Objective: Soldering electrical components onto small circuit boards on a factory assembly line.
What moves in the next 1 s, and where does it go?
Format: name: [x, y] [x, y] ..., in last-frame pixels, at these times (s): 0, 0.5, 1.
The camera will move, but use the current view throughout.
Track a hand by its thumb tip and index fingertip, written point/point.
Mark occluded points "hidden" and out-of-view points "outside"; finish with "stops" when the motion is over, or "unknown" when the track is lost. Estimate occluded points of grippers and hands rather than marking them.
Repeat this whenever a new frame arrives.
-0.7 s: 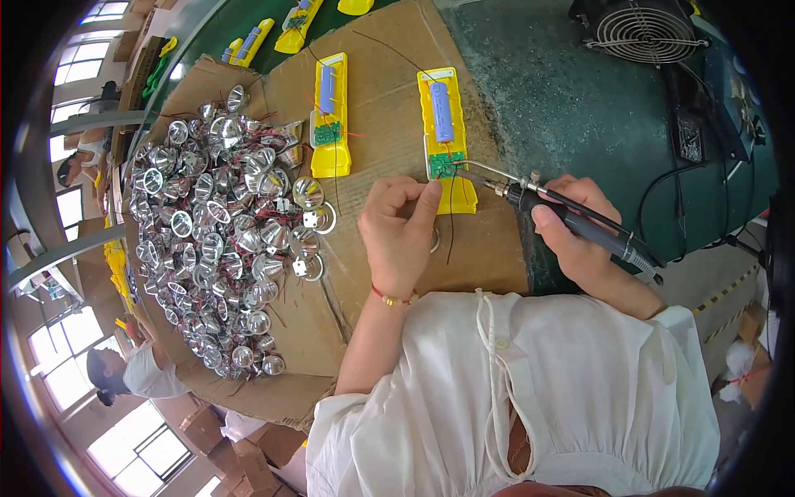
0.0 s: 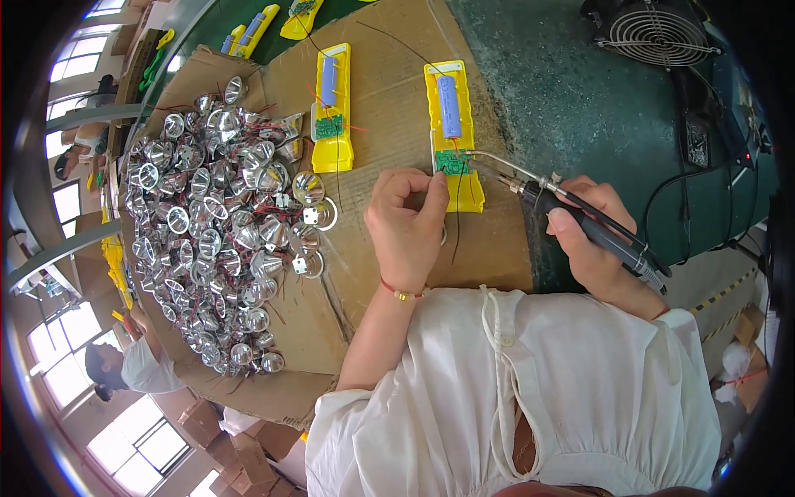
right hand: [551, 214]/[561, 198] [551, 217]/[561, 204] [565, 205]/[573, 195]

